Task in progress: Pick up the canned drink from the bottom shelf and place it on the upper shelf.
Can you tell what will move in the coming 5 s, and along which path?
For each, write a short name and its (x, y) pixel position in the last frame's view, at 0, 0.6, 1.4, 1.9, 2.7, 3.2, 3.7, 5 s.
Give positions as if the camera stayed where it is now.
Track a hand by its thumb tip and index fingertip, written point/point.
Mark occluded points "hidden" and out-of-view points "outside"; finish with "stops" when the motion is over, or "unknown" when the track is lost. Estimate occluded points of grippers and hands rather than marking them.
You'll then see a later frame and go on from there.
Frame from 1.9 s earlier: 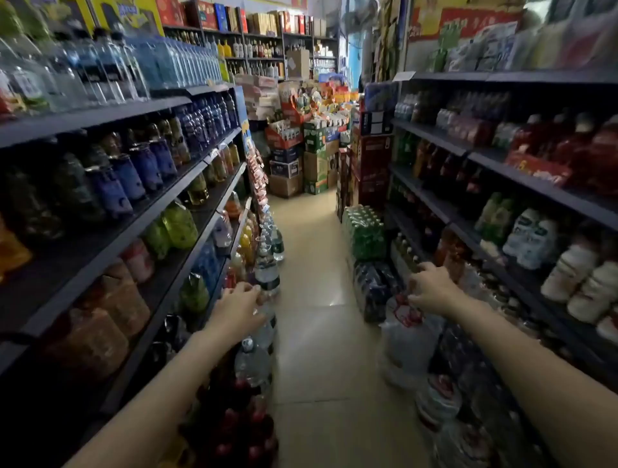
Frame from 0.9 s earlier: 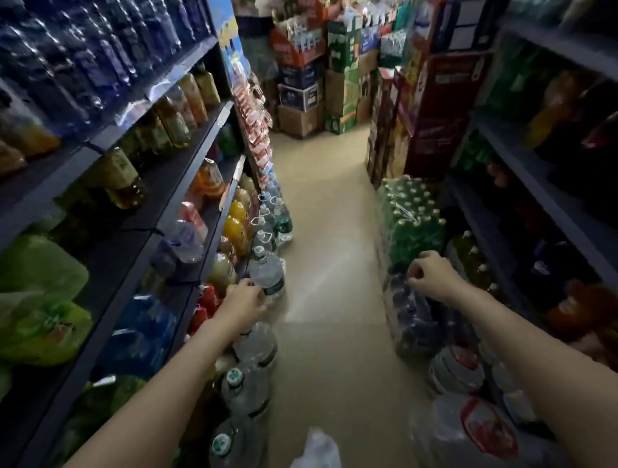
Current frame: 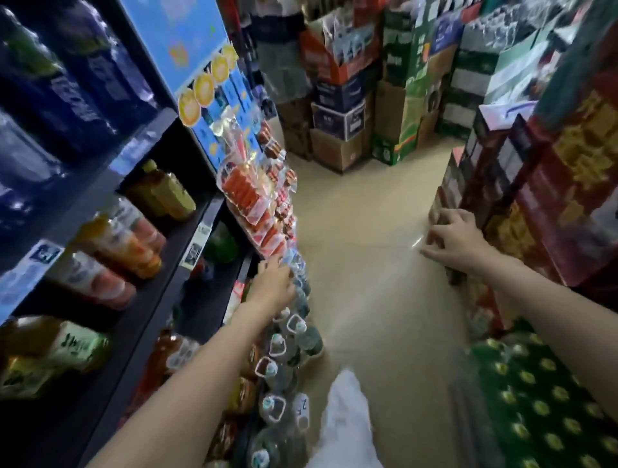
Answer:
green Snow beer can with white swirl: hidden hidden hidden (193, 221) (193, 221) (193, 221) (193, 221) (206, 211)
left hand: (289, 282)/(287, 274) (309, 132)/(304, 132) (256, 77)/(250, 80) (218, 93)/(219, 102) (192, 112)/(196, 120) (188, 102)/(189, 106) (205, 158)/(206, 164) (216, 203)/(216, 210)
right hand: (420, 247)/(429, 247) (359, 98)/(364, 102) (271, 53)/(272, 55) (209, 76)/(210, 80) (148, 100)/(140, 105) (153, 105)/(148, 112) (188, 160)/(182, 167) (207, 206)/(197, 212)

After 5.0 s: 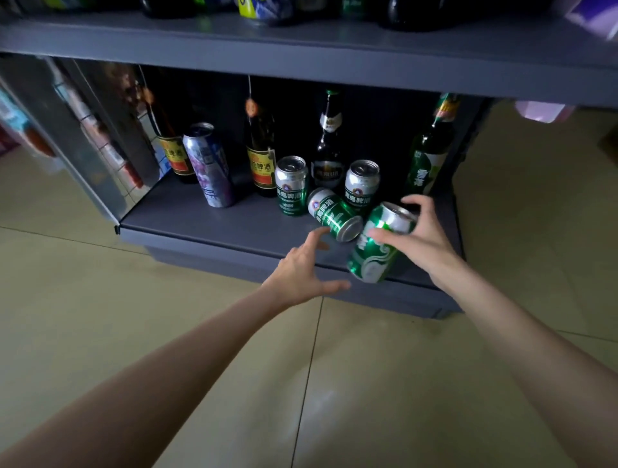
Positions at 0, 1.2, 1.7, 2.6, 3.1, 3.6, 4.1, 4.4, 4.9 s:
green Snow beer can with white swirl: (380, 243) (268, 200) outside outside outside outside outside stops
green and silver Tsingtao can: (334, 214) (350, 227) outside outside outside stops
left hand: (350, 283)/(330, 227) (291, 211)/(247, 146) outside outside outside outside (324, 19)/outside (293, 85)/(308, 52) (288, 191)/(276, 154)
right hand: (369, 231)/(398, 199) (335, 234)/(352, 180) outside (496, 6)/outside (576, 16)/outside outside outside outside (372, 196)/(379, 158)

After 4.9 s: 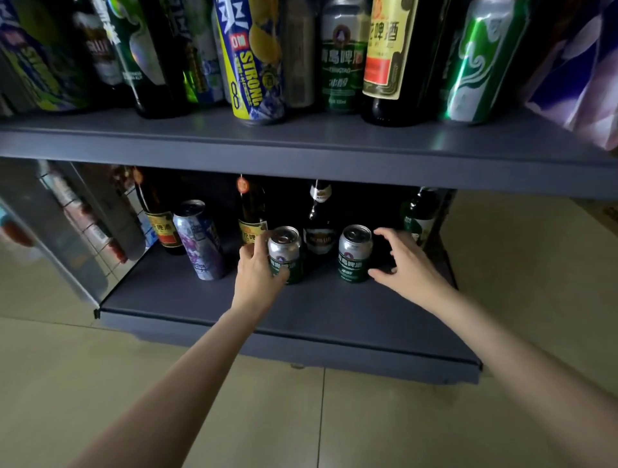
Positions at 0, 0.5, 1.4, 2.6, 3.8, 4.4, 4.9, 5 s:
green Snow beer can with white swirl: (483, 60) (483, 60) (483, 60) (483, 60) (551, 42) outside stops
green and silver Tsingtao can: (285, 254) (283, 250) (304, 202) (446, 58) (473, 46) (505, 45) (487, 47) (487, 47)
green and silver Tsingtao can: (354, 253) (353, 256) (469, 232) (535, 55) outside stops
left hand: (284, 267)/(270, 230) (300, 256)/(266, 223) (339, 245)/(294, 140) (480, 65)/outside (455, 112)/outside (458, 95)/outside (363, 95)/(362, 34) (329, 94)/(324, 39)
right hand: (369, 268)/(372, 229) (341, 260)/(355, 232) (455, 251)/(500, 155) (519, 72)/(570, 45) (511, 57)/outside (558, 21)/(563, 8) (514, 56)/outside (499, 15)/outside

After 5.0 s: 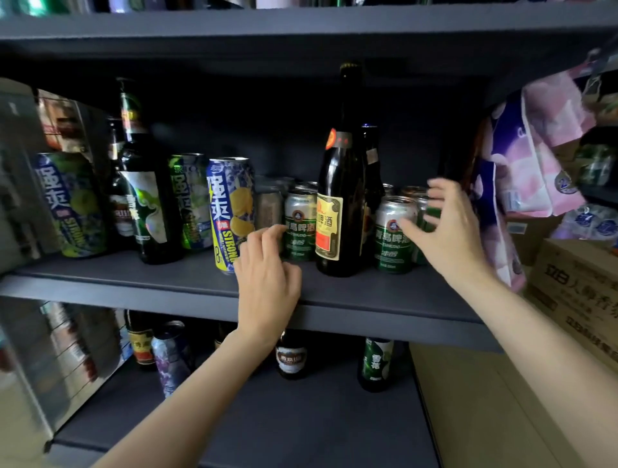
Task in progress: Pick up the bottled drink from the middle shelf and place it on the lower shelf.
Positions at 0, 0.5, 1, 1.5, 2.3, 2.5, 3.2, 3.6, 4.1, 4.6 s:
tall brown beer bottle with yellow and red label: (340, 193) (341, 197) (338, 224) (245, 336) (87, 397) (90, 383) (107, 352) (107, 360) stops
purple grape drink can: (172, 357) (172, 357) (172, 357) (172, 357) (172, 357) (172, 357) (168, 363) (186, 371) (275, 388) (289, 384)
left hand: (284, 264)/(281, 230) (232, 281)/(231, 234) (237, 281)/(239, 235) (199, 417)/(210, 351) (112, 439)/(87, 401) (116, 418)/(91, 382) (136, 382)/(108, 357) (114, 413)/(104, 390) (177, 424)/(178, 392) (173, 419)/(185, 384)
right hand: (395, 219)/(426, 179) (311, 187)/(370, 152) (310, 197)/(344, 174) (226, 380)/(243, 281) (112, 417)/(130, 362) (153, 380)/(159, 339) (152, 363)/(173, 324) (176, 369)/(192, 331) (265, 386)/(283, 348) (286, 406)/(281, 377)

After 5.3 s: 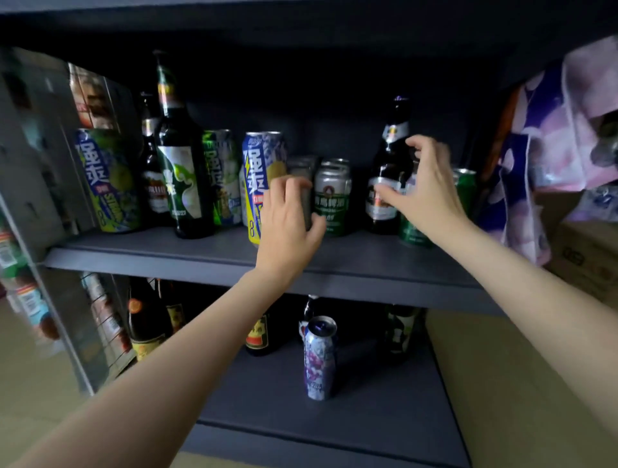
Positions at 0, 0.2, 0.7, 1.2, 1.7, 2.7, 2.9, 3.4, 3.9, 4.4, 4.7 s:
purple grape drink can: (320, 357) (320, 357) (320, 357) (320, 357) (320, 357) (320, 357) (320, 357) (320, 357) (318, 355) (336, 353) (337, 352)
Yanjing U8 beer bottle with blue cap: (389, 174) (389, 174) (378, 179) (375, 186) (223, 352) (205, 342) (205, 340) (206, 339) (268, 334) (287, 318) (285, 315)
left hand: (316, 213)/(305, 190) (324, 214)/(312, 189) (335, 236)/(330, 191) (312, 265)/(292, 222) (230, 426)/(199, 363) (213, 373)/(190, 350) (212, 373)/(190, 349) (215, 375)/(195, 348) (277, 374)/(258, 343) (296, 350)/(275, 333) (292, 349)/(272, 335)
right hand: (376, 185)/(404, 141) (380, 141)/(420, 82) (372, 135)/(388, 88) (350, 136)/(371, 52) (153, 372)/(159, 302) (241, 338)/(272, 309) (248, 334)/(273, 312) (260, 363)/(276, 335) (302, 386)/(327, 360) (319, 372)/(344, 352) (320, 373)/(344, 352)

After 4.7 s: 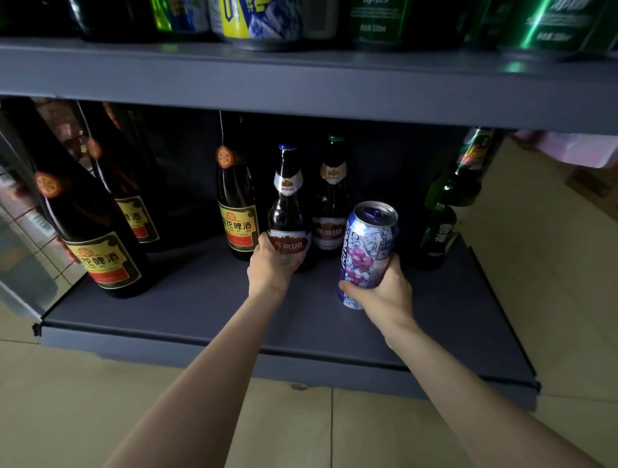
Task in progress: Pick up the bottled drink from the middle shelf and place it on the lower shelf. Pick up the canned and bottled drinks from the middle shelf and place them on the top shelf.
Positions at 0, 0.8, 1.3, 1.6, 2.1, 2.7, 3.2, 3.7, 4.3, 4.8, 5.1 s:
tall blue and yellow Strong lemon can: (259, 21) (259, 21) outside outside outside outside stops
green Snow beer bottle: (108, 19) (108, 19) (108, 19) (108, 19) outside outside outside (428, 287) (452, 254) (449, 235) (449, 238)
left hand: (300, 254)/(273, 238) (103, 142)/(104, 85) (73, 52)/(92, 52) (69, 40)/(95, 52) outside outside outside (377, 379)/(364, 279) (375, 273)/(344, 232) (379, 272)/(347, 227) (370, 270)/(344, 234)
right hand: (341, 282)/(372, 257) (357, 138)/(380, 75) outside outside outside outside unknown

